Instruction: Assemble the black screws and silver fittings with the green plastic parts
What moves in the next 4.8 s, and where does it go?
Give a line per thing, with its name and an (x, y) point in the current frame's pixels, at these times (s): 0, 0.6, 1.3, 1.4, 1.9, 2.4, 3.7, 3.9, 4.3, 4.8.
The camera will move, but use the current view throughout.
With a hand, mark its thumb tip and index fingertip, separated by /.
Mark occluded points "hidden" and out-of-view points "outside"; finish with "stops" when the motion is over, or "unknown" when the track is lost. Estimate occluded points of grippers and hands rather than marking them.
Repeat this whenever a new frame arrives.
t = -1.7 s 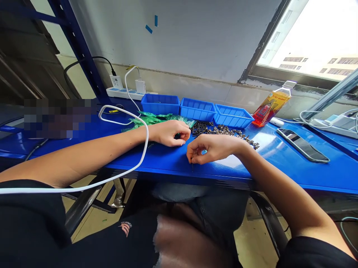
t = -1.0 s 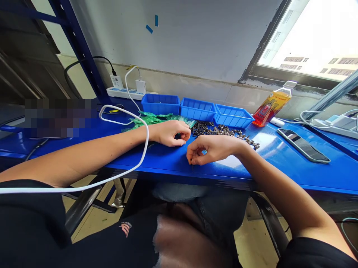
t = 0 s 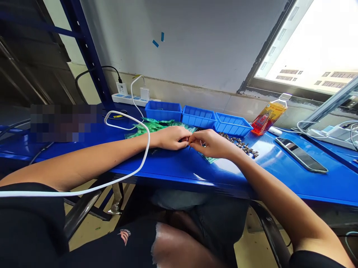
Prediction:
left hand: (186, 144)/(184, 146) (187, 144)/(187, 146) (192, 140)/(189, 141) (191, 141)/(188, 142) (187, 135)/(188, 137) (187, 136)/(187, 137) (188, 134)/(187, 137) (188, 137)/(188, 138) (189, 141)/(192, 136) (183, 133)/(183, 130)
right hand: (191, 144)/(189, 146) (194, 136)/(193, 138) (194, 135)/(193, 135) (195, 135)/(192, 136) (194, 135)/(193, 134) (195, 136)/(193, 135) (198, 132)/(197, 133) (207, 123)/(205, 124) (218, 118)/(215, 119) (217, 118)/(215, 118)

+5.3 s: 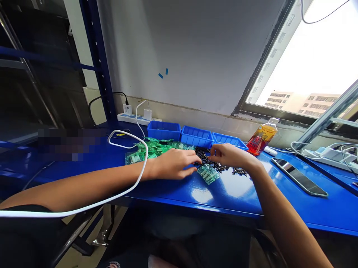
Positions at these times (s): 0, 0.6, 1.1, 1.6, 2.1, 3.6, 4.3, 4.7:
small green-tinted plastic bag of parts: (208, 174) (208, 174) (208, 174) (199, 168) (197, 161) (197, 155) stops
left hand: (194, 169)/(198, 164) (190, 171)/(192, 165) (190, 170)/(193, 165) (190, 170)/(188, 166) (193, 172)/(187, 166) (192, 166)/(188, 172) (191, 164)/(195, 170) (194, 165)/(193, 170)
right hand: (208, 158)/(211, 158) (208, 165)/(196, 160) (205, 169)/(201, 169) (202, 155)/(199, 159) (201, 152)/(198, 154) (203, 146)/(201, 147) stops

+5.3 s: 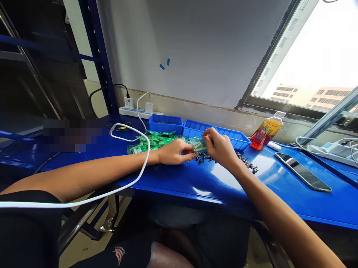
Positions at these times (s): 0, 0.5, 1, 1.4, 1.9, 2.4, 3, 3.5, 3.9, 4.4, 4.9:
left hand: (196, 157)/(190, 161) (196, 156)/(196, 153) (195, 155)/(202, 136) (193, 156)/(202, 135) (194, 157)/(203, 136) (195, 155)/(203, 135) (195, 156)/(203, 135) (196, 156)/(202, 135) (196, 158)/(202, 137) (196, 148)/(194, 144) (198, 151)/(197, 148)

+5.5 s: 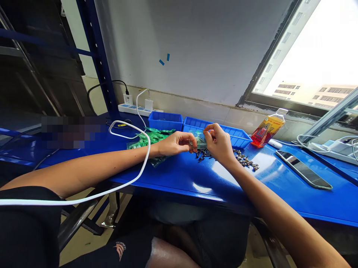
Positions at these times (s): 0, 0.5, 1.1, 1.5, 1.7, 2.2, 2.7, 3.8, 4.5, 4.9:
small green-tinted plastic bag of parts: (200, 141) (199, 141) (201, 141) (200, 140) (199, 142) (198, 140) (198, 134) (199, 133) (198, 130) (197, 130)
left hand: (193, 150)/(194, 149) (191, 151)/(192, 150) (191, 151)/(192, 148) (191, 150)/(191, 147) (190, 150)/(191, 147) (188, 149)/(190, 146) (188, 144)/(191, 143) (196, 139)/(203, 129) (196, 137)/(204, 130) (196, 142)/(204, 131)
right hand: (205, 133)/(205, 134) (205, 134)/(204, 135) (206, 133)/(206, 134) (205, 133)/(205, 134) (205, 133)/(204, 134) (200, 137)/(201, 131) (198, 140)/(198, 128) (205, 134)/(201, 130) (204, 135)/(198, 130) (203, 136)/(197, 130)

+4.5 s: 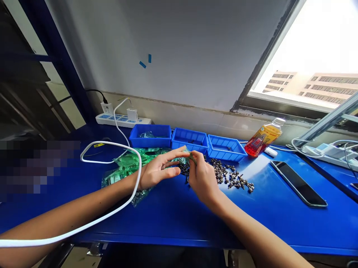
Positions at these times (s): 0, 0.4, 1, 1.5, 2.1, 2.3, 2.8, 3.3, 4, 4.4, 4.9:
small green-tinted plastic bag of parts: (185, 156) (184, 156) (182, 167) (178, 169) (182, 169) (184, 168) (185, 166) (183, 167) (182, 167) (186, 163) (185, 161)
left hand: (181, 172)/(192, 155) (182, 176)/(193, 158) (184, 178)/(190, 162) (182, 169)/(180, 167) (183, 170)/(186, 164) (185, 178)/(193, 164) (186, 184)/(193, 159) (181, 181)/(193, 161) (180, 178)/(192, 164) (182, 184)/(190, 178) (180, 161)/(178, 154)
right hand: (192, 160)/(187, 153) (191, 162)/(185, 154) (190, 161)/(189, 162) (182, 166)/(182, 167) (187, 163)/(180, 164) (191, 161)/(184, 160) (194, 159)/(187, 158) (193, 160)/(186, 160) (192, 162)/(185, 161) (195, 158)/(188, 158) (191, 158)/(191, 157)

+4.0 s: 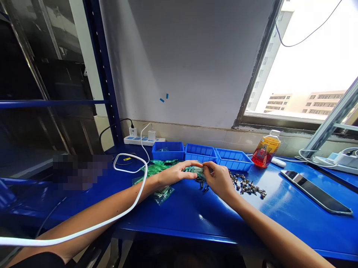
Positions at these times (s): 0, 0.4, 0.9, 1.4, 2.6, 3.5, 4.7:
small green-tinted plastic bag of parts: (197, 171) (200, 167) (199, 165) (190, 165) (191, 169) stops
left hand: (197, 177)/(205, 167) (198, 182)/(205, 178) (195, 165)/(192, 161) (187, 159)/(187, 161) (186, 163)/(185, 160) (187, 163)/(186, 163) (191, 164)/(186, 161)
right hand: (205, 167)/(198, 168) (207, 164)/(201, 165) (204, 162)/(203, 162) (192, 161)/(189, 162) (194, 163)/(191, 165) stops

